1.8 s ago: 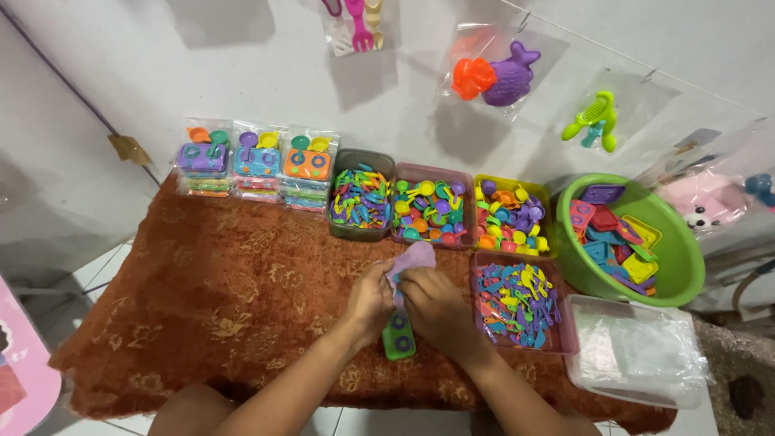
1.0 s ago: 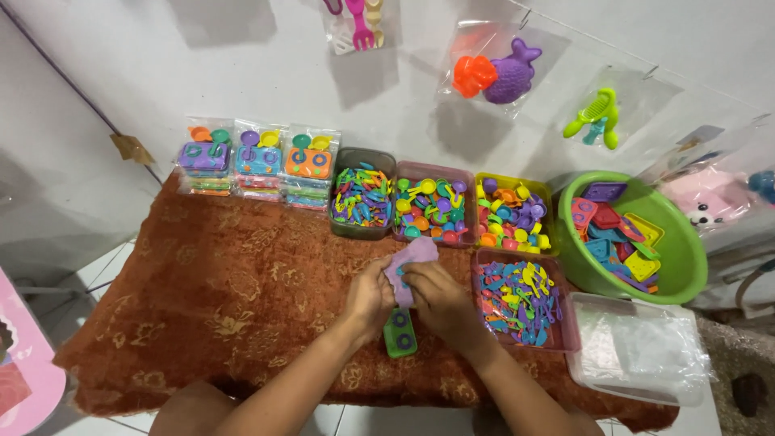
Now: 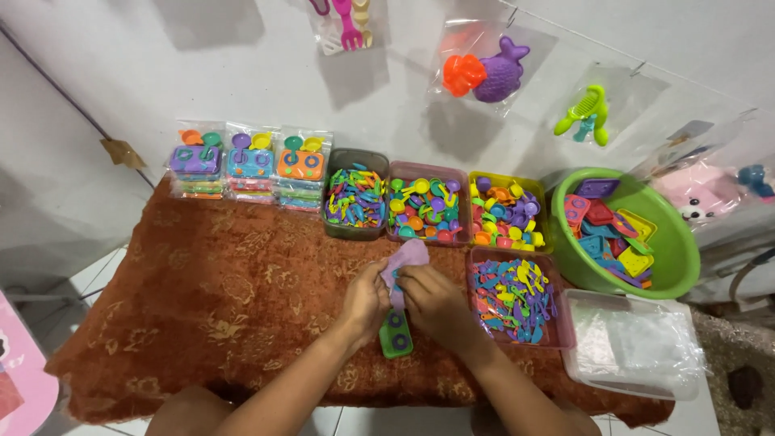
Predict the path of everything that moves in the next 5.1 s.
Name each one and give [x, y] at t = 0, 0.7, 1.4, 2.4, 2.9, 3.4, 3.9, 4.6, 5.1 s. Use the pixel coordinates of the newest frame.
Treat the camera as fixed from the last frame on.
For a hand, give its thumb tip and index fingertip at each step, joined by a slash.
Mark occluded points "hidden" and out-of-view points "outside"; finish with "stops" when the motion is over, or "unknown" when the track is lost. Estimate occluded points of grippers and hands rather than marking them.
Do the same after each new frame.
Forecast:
purple and white cloth: [404, 263] [408, 264] [379, 246] [386, 244] [386, 248] [389, 257] stops
small blue toy utensil: [396, 276] [394, 282] [436, 277] [426, 303] stops
yellow toy utensils: hidden hidden hidden [530, 269] [548, 256] [523, 315] stops
left hand: [388, 253]/[378, 274] [389, 258]/[382, 280] [352, 232]/[364, 238] [376, 248]/[373, 246] [376, 232]/[378, 240] stops
right hand: [404, 285]/[397, 280] [405, 292]/[400, 290] [439, 286]/[435, 279] [538, 291]/[540, 281] [557, 278]/[554, 270] [539, 301]/[541, 302] [525, 291]/[521, 284] [529, 284]/[532, 278] [511, 271]/[507, 263]

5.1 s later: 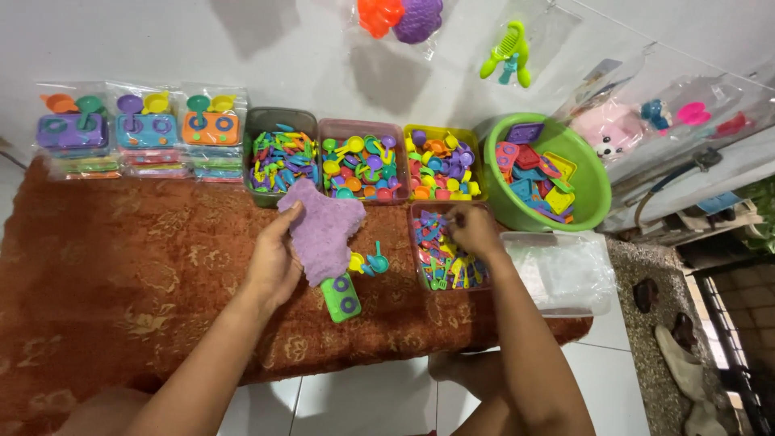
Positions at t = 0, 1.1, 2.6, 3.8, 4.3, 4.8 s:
purple and white cloth: [322, 229] [342, 244] [353, 405] [355, 407] [363, 402] [356, 398]
purple toy utensil: hidden [351, 227] [348, 401] [343, 431] hidden hidden
left hand: [297, 200]/[310, 205] [342, 225]/[340, 225] [302, 388]/[331, 386] [354, 400]/[350, 395] [354, 410]/[348, 392] [353, 409]/[345, 387]
right hand: [451, 227]/[447, 220] [366, 256]/[360, 257] [377, 371]/[380, 382] [366, 381]/[366, 389] [372, 380]/[371, 384] [367, 385]/[365, 386]

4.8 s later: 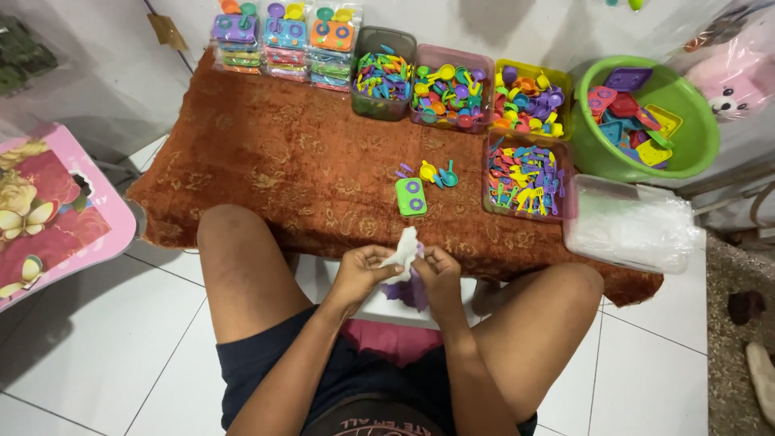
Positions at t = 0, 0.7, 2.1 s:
purple toy utensil: hidden [392, 288] [399, 271]

